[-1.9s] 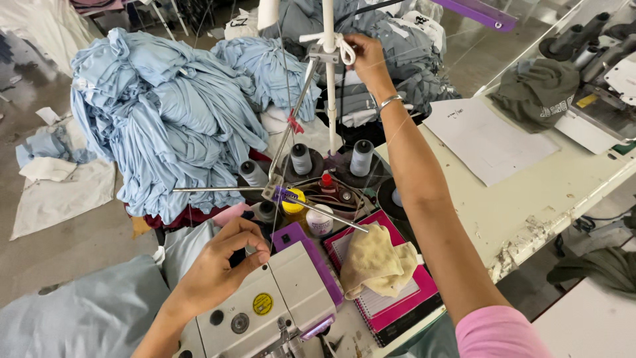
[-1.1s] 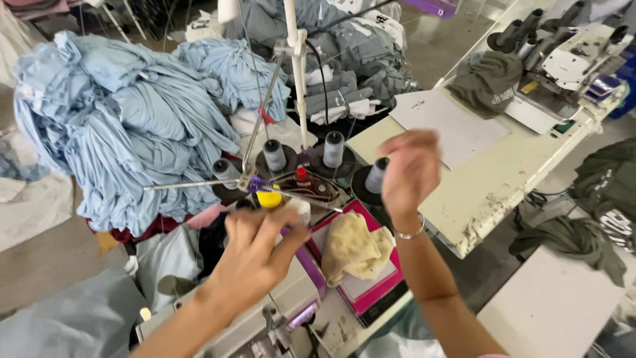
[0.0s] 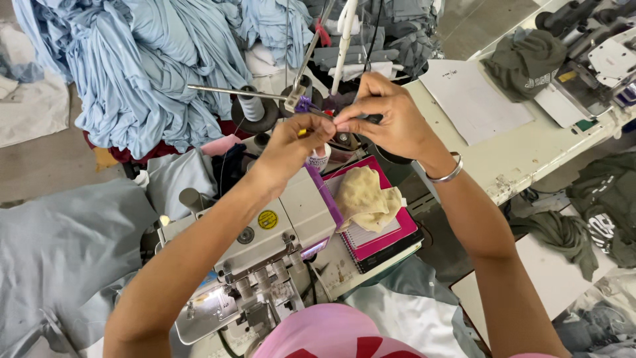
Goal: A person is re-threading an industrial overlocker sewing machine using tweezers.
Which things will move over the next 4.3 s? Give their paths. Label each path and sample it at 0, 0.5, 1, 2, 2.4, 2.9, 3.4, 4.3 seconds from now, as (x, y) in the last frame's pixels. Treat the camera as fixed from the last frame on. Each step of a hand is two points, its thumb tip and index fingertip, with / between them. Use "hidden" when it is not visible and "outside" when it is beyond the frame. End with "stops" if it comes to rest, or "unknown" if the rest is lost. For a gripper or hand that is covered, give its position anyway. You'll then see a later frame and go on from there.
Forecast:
right hand: (339, 126)/(339, 121) (343, 109)/(340, 109) (339, 107)/(342, 114) (336, 110)/(339, 115) (334, 111)/(336, 115) (338, 106)/(335, 110) (341, 107)/(337, 112) (337, 117)/(335, 119)

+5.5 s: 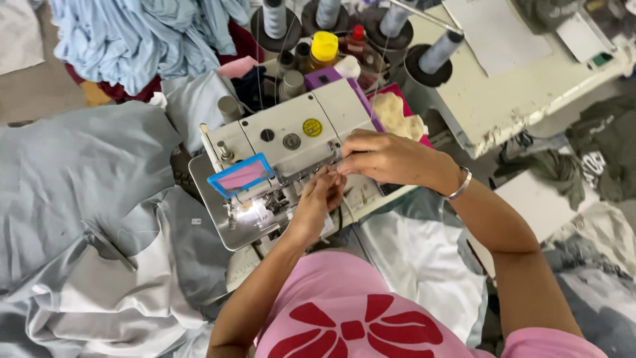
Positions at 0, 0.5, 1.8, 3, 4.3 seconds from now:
light blue sewing thread strand: (337, 166) (321, 170) (313, 187) (338, 212) hidden
left hand: (333, 175)/(337, 186) (311, 186)/(318, 175) (313, 193)/(320, 203) (340, 218)/(335, 229) unknown
right hand: (346, 167)/(344, 169) (325, 160)/(327, 162) (334, 182)/(318, 173) (344, 216)/(345, 217) (348, 198)/(342, 198)

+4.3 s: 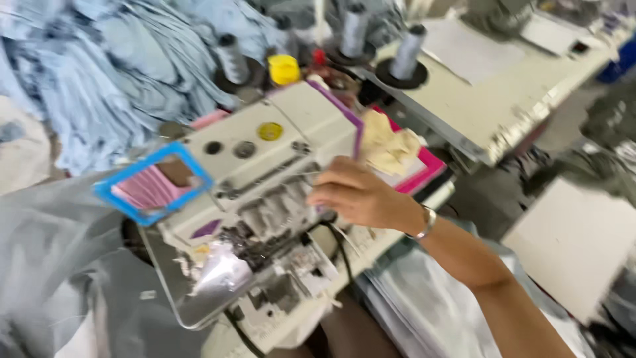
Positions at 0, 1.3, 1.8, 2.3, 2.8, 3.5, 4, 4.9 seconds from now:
light blue sewing thread strand: hidden hidden hidden (301, 201) (299, 247) (291, 251) (284, 249) (313, 285)
right hand: (320, 202)/(312, 205) (298, 205)/(294, 203) (303, 195)/(298, 188) (300, 196)/(302, 196) (304, 237)/(302, 240) (325, 230)/(327, 229) (385, 171)/(372, 139) (325, 290)/(316, 275)

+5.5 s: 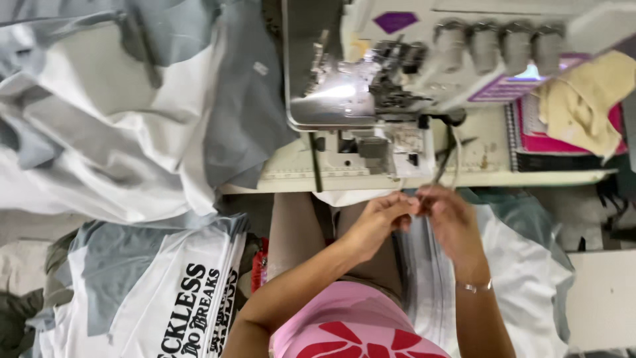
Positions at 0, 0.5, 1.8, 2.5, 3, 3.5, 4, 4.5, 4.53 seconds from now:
metal tweezers: (143, 46) (143, 46) (452, 191) (434, 215) (431, 214) (551, 127) (585, 51) (582, 42) (583, 41)
light blue sewing thread strand: (415, 199) hidden hidden (408, 149) (410, 147) (459, 99) (538, 21) stops
left hand: (415, 202)/(416, 212) (392, 193)/(391, 195) (391, 184)/(391, 196) (406, 188)/(408, 200) (395, 178)/(410, 188) (432, 115)/(451, 97) (512, 67)/(520, 32) (511, 65)/(521, 23) (511, 65)/(521, 24)
right hand: (433, 200)/(422, 193) (300, 193)/(289, 196) (433, 195)/(447, 175) (432, 217)/(435, 214) (431, 214)/(429, 219) (554, 124)/(548, 130) (578, 53)/(577, 69) (586, 44)/(589, 57) (585, 44)/(588, 56)

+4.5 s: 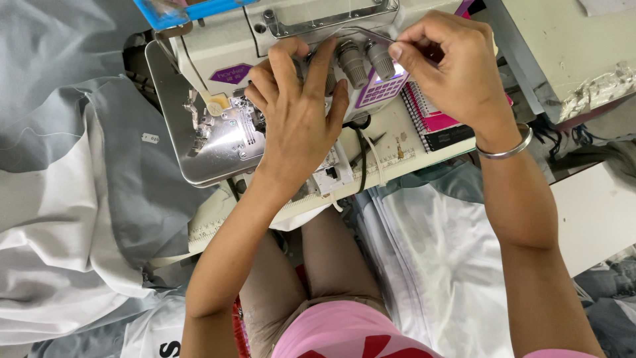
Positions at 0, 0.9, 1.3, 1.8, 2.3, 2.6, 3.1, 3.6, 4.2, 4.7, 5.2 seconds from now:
metal tweezers: (390, 41) (388, 48) (388, 50) (388, 57) (405, 54) (409, 52) (394, 42) (384, 71) (377, 188) (352, 104) (314, 109)
light blue sewing thread strand: (340, 34) (340, 38) (342, 41) (346, 45) (359, 48) (362, 50) (346, 85) (347, 88) (332, 146) (317, 171) (309, 171)
left hand: (339, 77)/(328, 43) (339, 80)/(330, 42) (337, 81)/(333, 45) (336, 81)/(335, 47) (351, 149)/(358, 138) (337, 153)/(350, 134) (341, 92)/(341, 89) (349, 91)/(340, 96) (320, 180)/(326, 184) (329, 195)/(331, 195) (330, 194)/(331, 197)
right hand: (391, 43)/(399, 52) (392, 48)/(401, 53) (391, 55)/(397, 53) (391, 61)/(397, 63) (404, 60)/(414, 58) (409, 56)/(421, 55) (393, 45)/(416, 47) (393, 75)/(428, 81) (360, 189)/(370, 182) (357, 46)/(327, 61) (315, 58)/(319, 73)

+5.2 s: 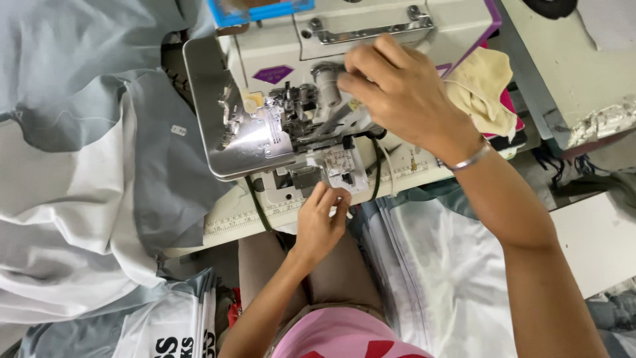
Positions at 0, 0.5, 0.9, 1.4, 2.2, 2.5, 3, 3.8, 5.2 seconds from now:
metal tweezers: (343, 111) (351, 131) (414, 72) (378, 134) (368, 224) (361, 251) (407, 196) (388, 193) (385, 206)
light blue sewing thread strand: (327, 173) (324, 174) (328, 175) (325, 178) (336, 236) (342, 254) (362, 200) (352, 208) (351, 202)
left hand: (345, 196)/(346, 200) (349, 199)/(351, 201) (338, 204)/(345, 201) (335, 202)/(333, 202) (338, 276)/(358, 265) (335, 250)/(339, 250) (355, 201)/(354, 206) (346, 207)/(341, 195) (326, 198)/(326, 204)
right hand: (350, 64)/(352, 78) (372, 119)/(368, 121) (449, 30)/(429, 50) (399, 111)/(385, 115) (359, 234)/(350, 219) (352, 256)/(348, 239) (375, 201)/(380, 195) (363, 208)/(363, 211) (368, 206)/(371, 204)

